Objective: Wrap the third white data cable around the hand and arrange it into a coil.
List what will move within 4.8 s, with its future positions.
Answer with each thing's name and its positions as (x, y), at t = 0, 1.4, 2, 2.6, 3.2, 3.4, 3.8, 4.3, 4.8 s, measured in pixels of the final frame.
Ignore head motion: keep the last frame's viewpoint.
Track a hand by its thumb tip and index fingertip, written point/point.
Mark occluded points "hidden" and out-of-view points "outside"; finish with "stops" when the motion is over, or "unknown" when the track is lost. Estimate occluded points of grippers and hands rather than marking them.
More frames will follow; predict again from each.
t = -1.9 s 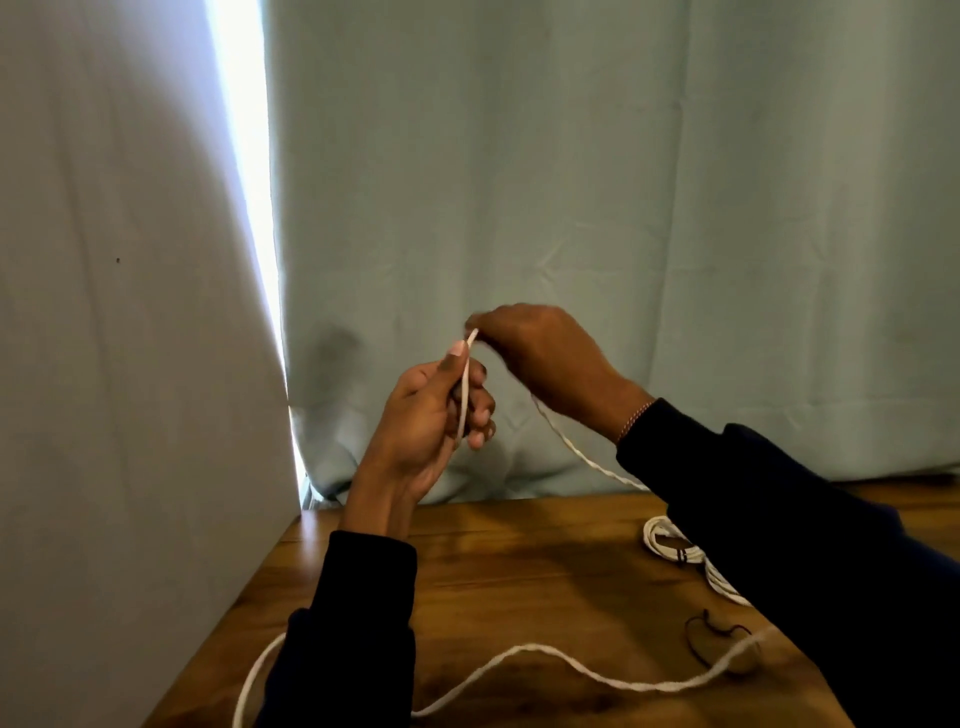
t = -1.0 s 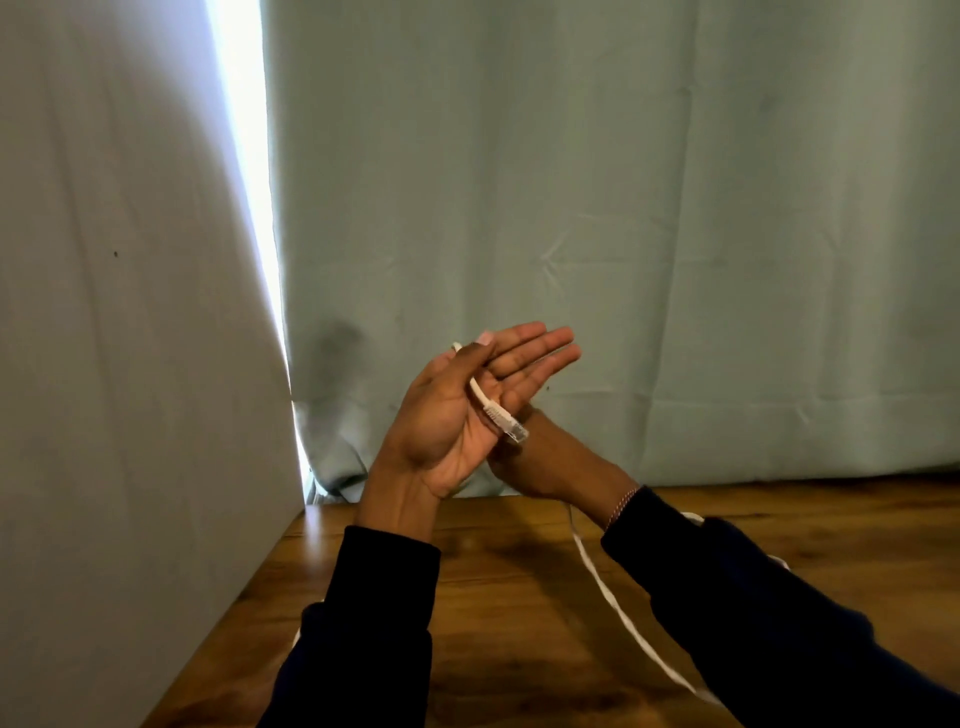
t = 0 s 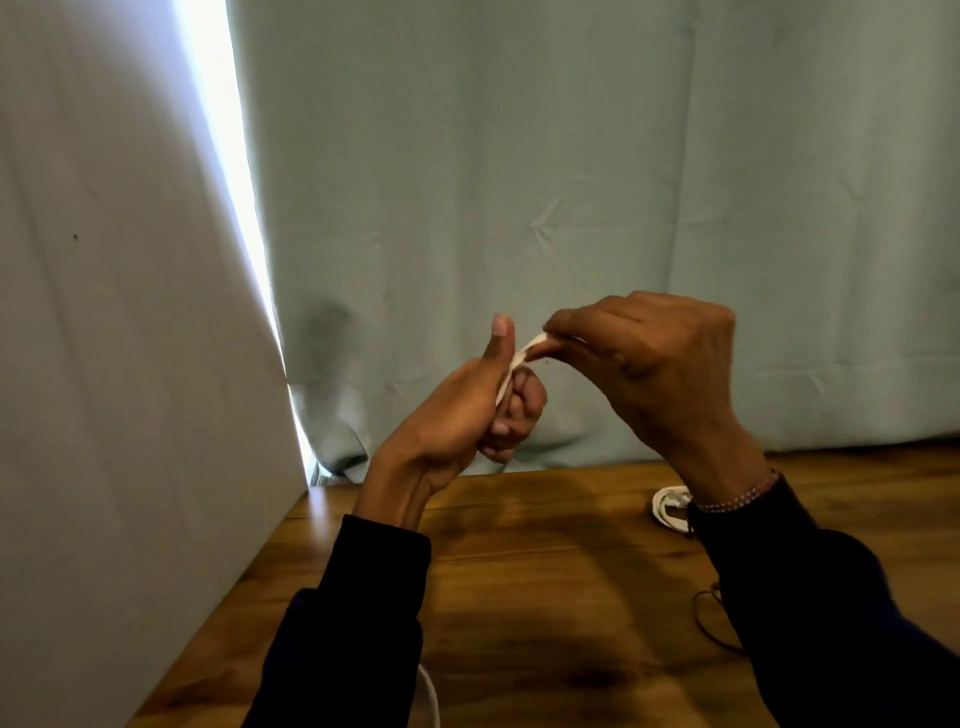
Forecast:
white data cable: (518, 365) (499, 388) (455, 365) (493, 411) (524, 385) (500, 366) (466, 366) (506, 398) (534, 367)
left hand: (512, 316)/(533, 415) (463, 295)/(557, 399) (491, 327)/(530, 287) (513, 326)/(535, 394) (567, 401)/(611, 439) (542, 347)/(606, 357) (459, 309)/(508, 313) (514, 331)/(559, 363) (578, 367)/(602, 419)
right hand: (534, 339)/(555, 329) (552, 328)/(570, 317) (480, 449)/(464, 417) (529, 427)/(505, 382) (551, 332)/(530, 309) (545, 384)/(501, 364) (495, 487)/(500, 504) (559, 391)/(532, 346) (563, 325)/(525, 296)

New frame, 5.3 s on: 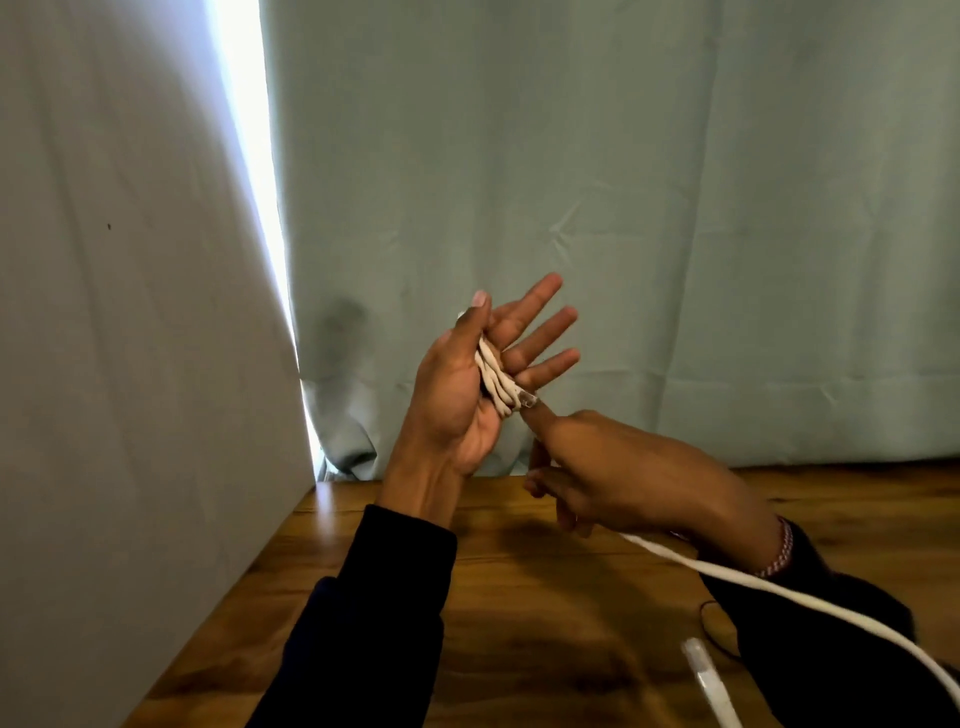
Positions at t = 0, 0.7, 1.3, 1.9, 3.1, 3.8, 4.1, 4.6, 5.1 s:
white data cable: (499, 380) (546, 398) (490, 359) (496, 381) (559, 392) (544, 423) (554, 429) (575, 409) (588, 392)
left hand: (493, 293)/(550, 308) (552, 317)/(604, 389) (515, 298)/(519, 338) (475, 304)/(514, 311) (586, 351)/(559, 399) (581, 347)/(559, 408) (587, 337)/(569, 405) (608, 340)/(594, 382) (581, 330)/(595, 371)
right hand: (523, 473)/(504, 417) (584, 347)/(603, 325) (533, 415)/(514, 310) (517, 454)/(530, 474) (576, 315)/(590, 294) (597, 308)/(580, 380) (599, 305)/(582, 388) (617, 308)/(590, 368) (628, 299)/(605, 354)

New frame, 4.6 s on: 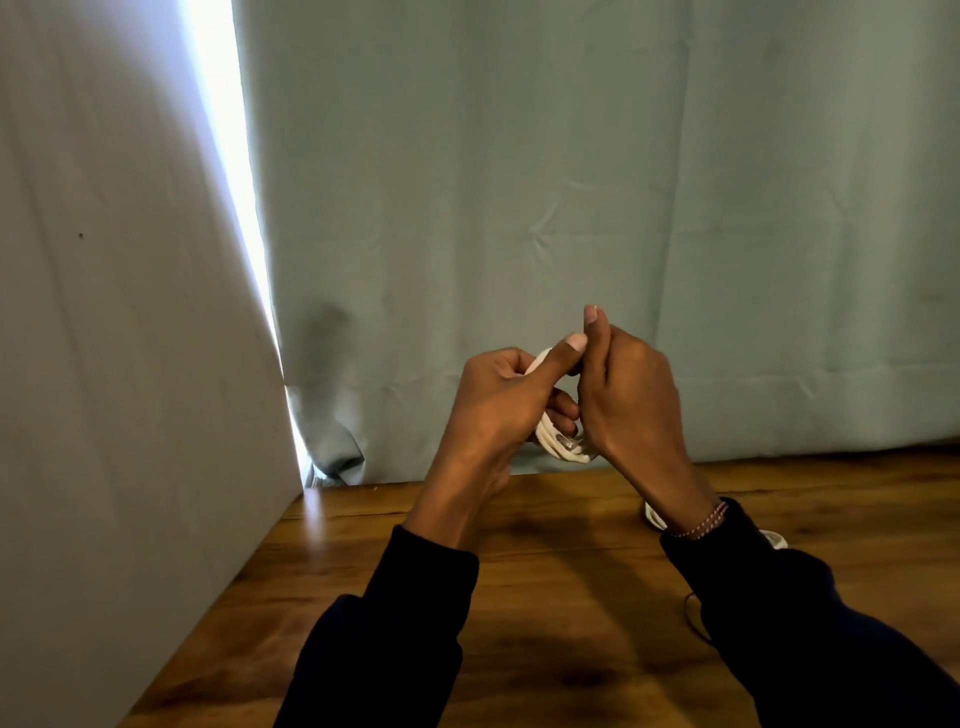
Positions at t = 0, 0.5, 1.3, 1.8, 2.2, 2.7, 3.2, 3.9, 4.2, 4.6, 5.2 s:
white data cable: (555, 408) (566, 391) (538, 379) (547, 390) (544, 394) (546, 408) (552, 385) (546, 383) (544, 376) (537, 383) (549, 389)
left hand: (585, 339)/(573, 381) (559, 330)/(572, 370) (523, 316)/(532, 361) (543, 336)/(552, 372) (542, 338)/(551, 375) (533, 332)/(553, 385) (532, 343)/(553, 386) (508, 334)/(530, 370) (511, 332)/(536, 360) (516, 340)/(545, 353) (519, 342)/(532, 375)
right hand: (593, 308)/(569, 367) (603, 299)/(583, 354) (536, 375)/(580, 334) (558, 385)/(554, 365) (557, 392)/(561, 374) (544, 362)/(515, 358) (568, 342)/(534, 330) (533, 399)/(520, 339) (540, 371)/(527, 320) (554, 377)/(531, 329) (564, 343)/(550, 309)

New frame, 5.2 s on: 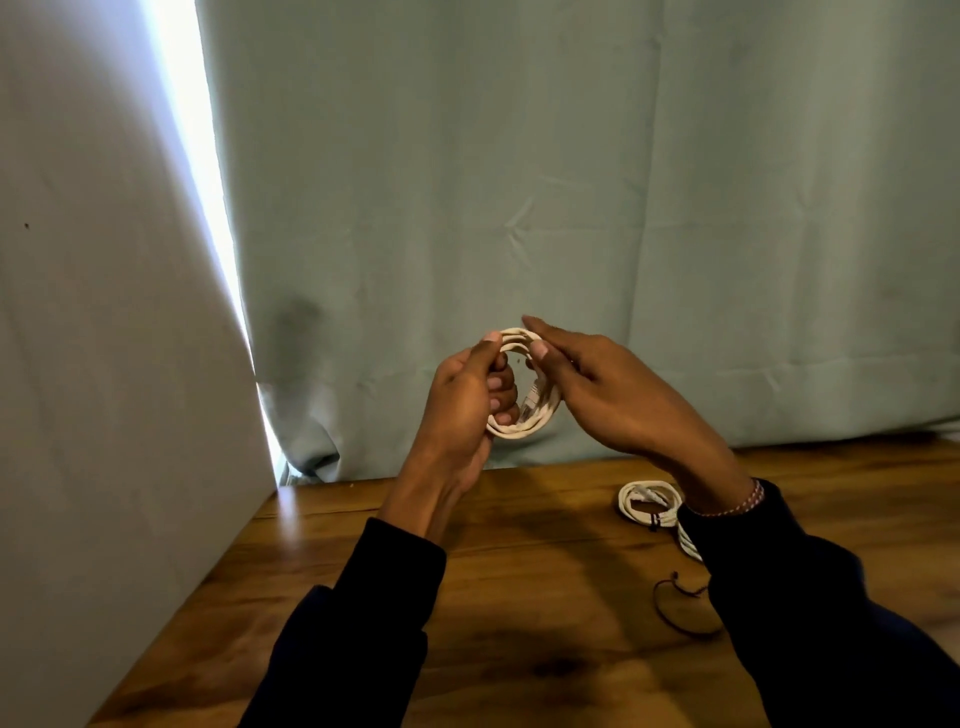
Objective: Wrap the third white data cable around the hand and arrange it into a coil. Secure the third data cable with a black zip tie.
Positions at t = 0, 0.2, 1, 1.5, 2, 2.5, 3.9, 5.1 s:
white data cable: (521, 383) (530, 386) (607, 471) (633, 522) (586, 462) (543, 414) (515, 404) (533, 408)
black zip tie: (686, 605) (686, 605) (686, 605) (682, 601) (659, 465) (560, 431) (548, 465) (558, 417)
left hand: (492, 337)/(504, 369) (505, 341)/(511, 371) (577, 421)/(594, 459) (607, 474)/(631, 504) (558, 418)/(575, 450) (514, 367)/(534, 399) (490, 355)/(509, 392) (517, 357)/(533, 385)
right hand: (535, 338)/(522, 303) (544, 353)/(532, 325) (662, 464)/(645, 450) (686, 588)/(696, 583) (664, 430)/(651, 438) (551, 392)/(552, 386) (534, 426)/(527, 414) (532, 375)/(544, 362)

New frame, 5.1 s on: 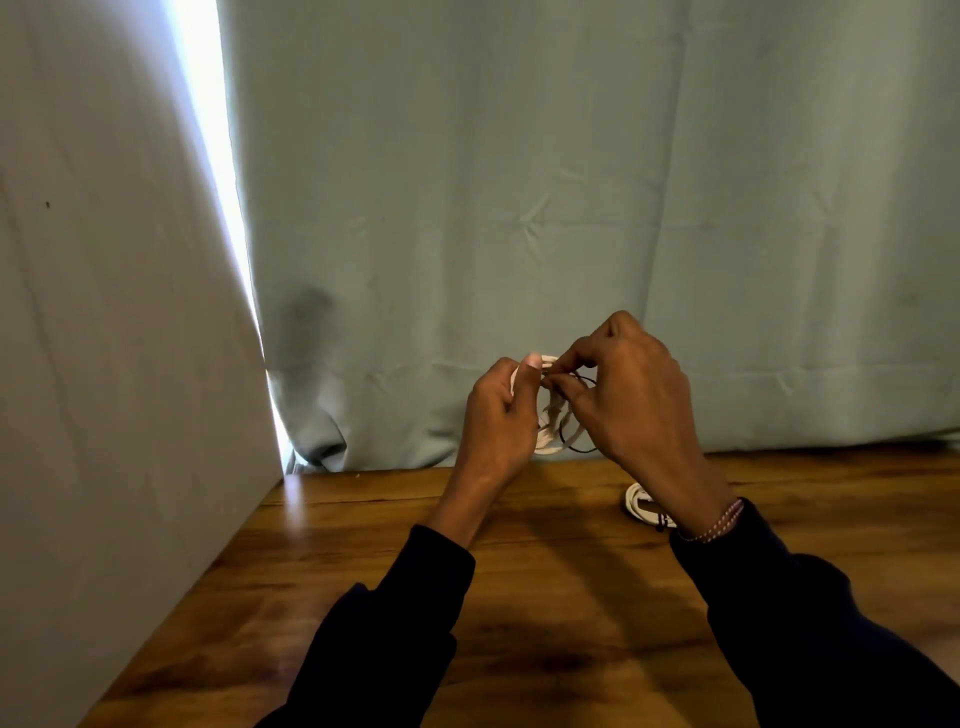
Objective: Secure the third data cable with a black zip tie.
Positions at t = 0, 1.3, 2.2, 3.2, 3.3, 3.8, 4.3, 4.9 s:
white data cable: (547, 404) (538, 418) (524, 424) (520, 411) (521, 408) (536, 401) (535, 399) (532, 394)
black zip tie: (574, 413) (564, 395) (534, 398) (522, 384) (529, 376) (537, 374) (541, 372) (545, 371)
left hand: (533, 352)/(548, 380) (524, 362)/(530, 355) (499, 363)/(510, 355) (502, 347)/(516, 336) (507, 344)/(518, 332) (518, 323)/(530, 326) (523, 315)/(532, 316) (520, 314)/(527, 313)
right hand: (547, 370)/(559, 358) (531, 379)/(540, 368) (528, 401)/(511, 383) (527, 373)/(504, 340) (527, 360)/(514, 337) (549, 355)/(538, 320) (554, 350)/(543, 315) (556, 341)/(545, 307)

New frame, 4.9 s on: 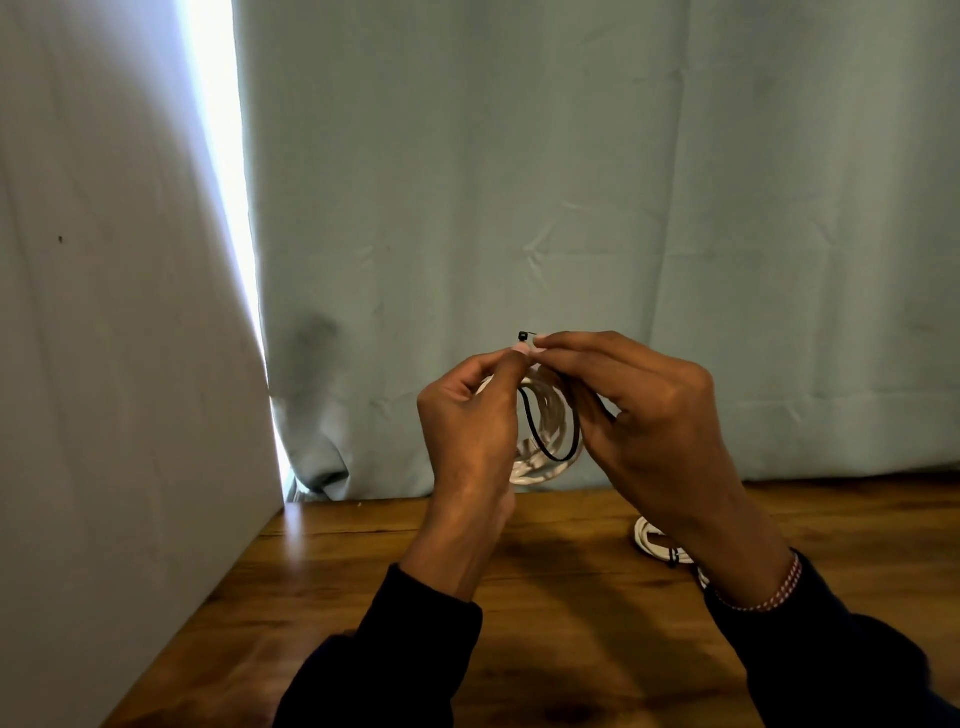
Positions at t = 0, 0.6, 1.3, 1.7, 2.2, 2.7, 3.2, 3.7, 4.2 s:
white data cable: (535, 428) (532, 427) (540, 431) (555, 453) (567, 467) (569, 462) (595, 451) (592, 445) (580, 438)
black zip tie: (549, 405) (559, 403) (586, 402) (565, 419) (598, 372) (623, 339) (646, 334) (600, 372) (595, 370)
left hand: (523, 346)/(530, 345) (528, 349)/(534, 339) (547, 355)/(555, 340) (570, 380)/(584, 370) (581, 389)/(598, 388) (572, 383)/(593, 398) (599, 387)/(612, 410) (575, 379)/(597, 412) (582, 387)/(588, 384)
right hand: (560, 374)/(548, 341) (568, 372)/(550, 342) (576, 361)/(569, 327) (587, 347)/(570, 360) (597, 362)/(583, 372) (602, 339)/(592, 365) (632, 319)/(624, 349) (592, 350)/(607, 380) (592, 340)/(603, 367)

